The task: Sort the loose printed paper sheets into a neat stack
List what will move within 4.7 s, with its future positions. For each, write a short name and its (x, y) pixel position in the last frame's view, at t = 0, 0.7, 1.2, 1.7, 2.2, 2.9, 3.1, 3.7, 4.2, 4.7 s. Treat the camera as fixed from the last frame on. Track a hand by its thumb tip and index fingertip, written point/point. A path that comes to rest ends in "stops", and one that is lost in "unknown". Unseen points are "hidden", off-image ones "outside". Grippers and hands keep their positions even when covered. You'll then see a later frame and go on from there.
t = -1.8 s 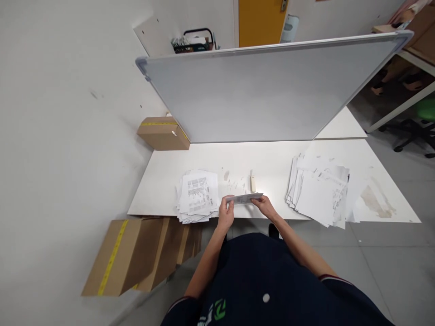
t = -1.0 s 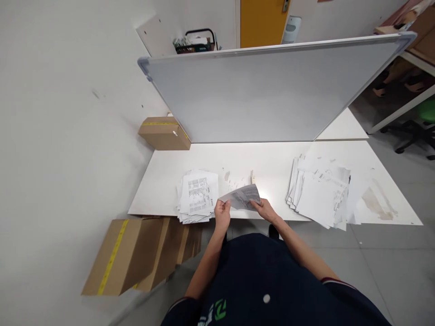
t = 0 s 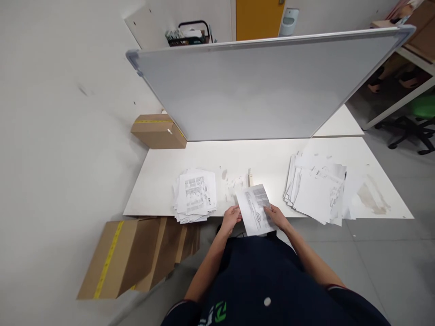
printed sheets with dense table and oval stamp: (255, 210) (266, 209) (266, 208) (266, 210) (267, 212) (318, 193) (317, 197) (311, 195) stops
left hand: (242, 208)/(241, 207) (246, 200)/(247, 193) (246, 194)/(248, 184) (245, 195)/(251, 186) (244, 195)/(252, 186) (244, 193)/(247, 184) stops
right hand: (264, 207)/(261, 208) (273, 210)/(270, 211) (272, 207)/(269, 208) (272, 207)/(269, 206) (272, 207)/(269, 205) (322, 195)/(325, 191) (312, 199)/(326, 191) (302, 207)/(305, 192) (296, 204)/(302, 191) (257, 205)/(262, 193)

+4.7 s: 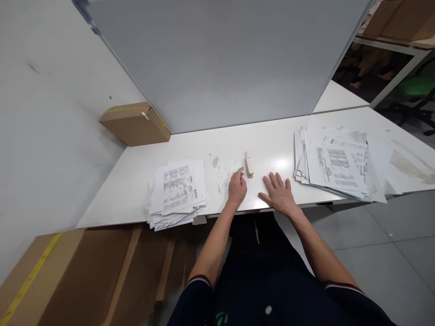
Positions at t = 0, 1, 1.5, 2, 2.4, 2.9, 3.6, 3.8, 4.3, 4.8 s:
printed sheet with columns of text: (179, 187) (179, 187) (179, 185) (181, 186) (180, 185) (185, 181) (220, 199) (227, 202) (247, 204) (246, 205)
left hand: (242, 178)/(243, 167) (199, 200)/(199, 194) (195, 197)/(193, 197) (193, 198)/(194, 197) (190, 197)/(191, 196) (192, 196)/(190, 199) (236, 224)/(239, 224) (244, 230)/(244, 231) (203, 206)/(194, 199) (192, 203)/(194, 200)

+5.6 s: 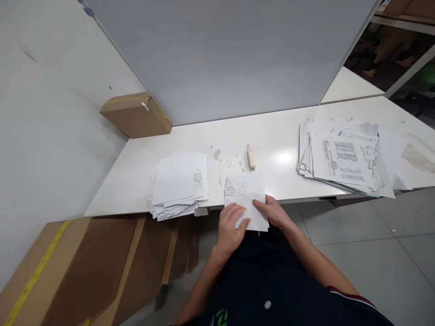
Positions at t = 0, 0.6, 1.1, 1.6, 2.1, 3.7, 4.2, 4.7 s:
white sheet with small text block and box: (245, 201) (244, 185) (247, 184) (273, 205) (274, 189) hidden (340, 160) (340, 160)
mostly blank white sheets: (181, 178) (181, 178) (181, 178) (181, 178) (181, 178) (181, 178) (186, 177) (203, 176)
left hand: (245, 217)/(244, 210) (226, 191)/(226, 187) (229, 189)/(231, 193) (240, 187)/(238, 177) (247, 173)/(249, 162) (213, 190)/(207, 180) (183, 192)/(186, 194) (216, 196)/(217, 198)
right hand: (254, 200)/(249, 196) (261, 190)/(255, 185) (262, 189)/(257, 186) (282, 200)/(276, 199) (282, 187)/(279, 189) unknown

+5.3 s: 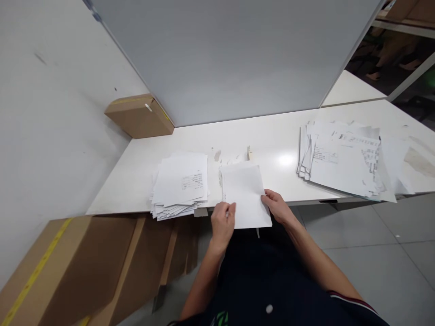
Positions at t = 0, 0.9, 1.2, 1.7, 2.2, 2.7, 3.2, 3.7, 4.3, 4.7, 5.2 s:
mostly blank white sheets: (245, 196) (250, 201) (248, 202) (248, 191) (246, 184) (268, 205) (273, 193) (274, 191) (321, 169) (338, 166) (338, 166)
left hand: (235, 206)/(234, 213) (226, 197)/(232, 196) (227, 198)/(233, 199) (227, 199)/(231, 198) (230, 193)/(232, 196) (237, 193)/(237, 185) (244, 177)/(247, 166) (244, 178)/(251, 166) (245, 180)/(247, 169) (205, 196)/(200, 187) (190, 193)/(193, 193)
right hand: (260, 197)/(256, 193) (268, 196)/(264, 198) (263, 197)/(261, 201) (264, 192)/(259, 184) (262, 189)/(258, 184) (277, 202)/(274, 202) (282, 194)/(279, 193) (282, 192)/(280, 191) (332, 175)/(332, 174) (354, 171)/(372, 162) (255, 198)/(251, 191)

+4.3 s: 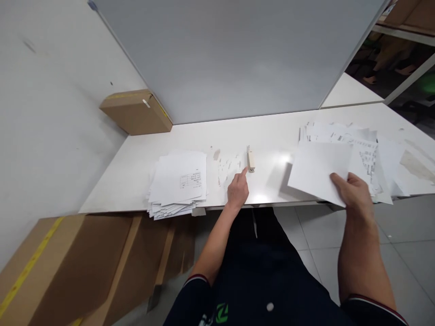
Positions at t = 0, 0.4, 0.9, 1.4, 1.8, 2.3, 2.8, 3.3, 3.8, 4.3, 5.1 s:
mostly blank white sheets: (321, 170) (338, 167) stops
white sheets with square stamp and text: (180, 177) (180, 177) (181, 177) (185, 175) (228, 189) (244, 197) (247, 199) (249, 179) (250, 186) (264, 207) (275, 192)
left hand: (244, 180)/(246, 168) (204, 196)/(198, 187) (188, 192)/(191, 192) (182, 191)/(183, 190) (240, 217)/(244, 214) (230, 205)/(222, 194) (225, 195)/(230, 196) (224, 191)/(228, 191) (231, 189)/(233, 190) (236, 192)/(234, 184) (244, 178)/(250, 166)
right hand: (331, 176)/(330, 175) (352, 172)/(369, 164) (254, 198)/(250, 191) (247, 201)/(243, 195) (244, 191)/(237, 194) (255, 197)/(252, 198) (267, 198)/(264, 206) (271, 185)/(264, 181) (264, 185)/(259, 180) (273, 199)/(269, 201) (284, 190)/(281, 192)

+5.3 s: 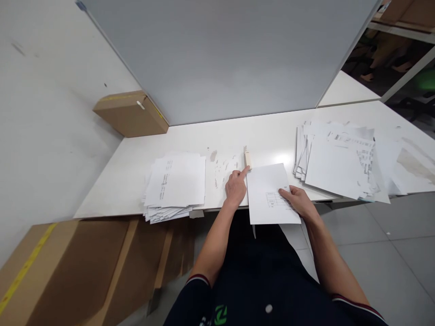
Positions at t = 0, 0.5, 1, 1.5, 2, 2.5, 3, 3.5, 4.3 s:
white sheets with square stamp and text: (272, 194) (279, 192) (338, 169) stops
mostly blank white sheet: (177, 180) (177, 180) (177, 180) (196, 185) (235, 199) (238, 201) (238, 199) (250, 204) (251, 197)
printed sheet with text rows and oval stamp: hidden hidden hidden (169, 183) (169, 183) (169, 183) (190, 185) (228, 190) (226, 197)
left hand: (240, 179)/(248, 167) (241, 180)/(246, 166) (217, 204)/(215, 194) (210, 204)/(212, 198) (218, 214)/(219, 210) (199, 197)/(193, 194) (205, 201)/(205, 201) (232, 210)/(232, 212) (236, 212)/(235, 208)
right hand: (280, 191)/(279, 193) (290, 189)/(289, 190) unknown

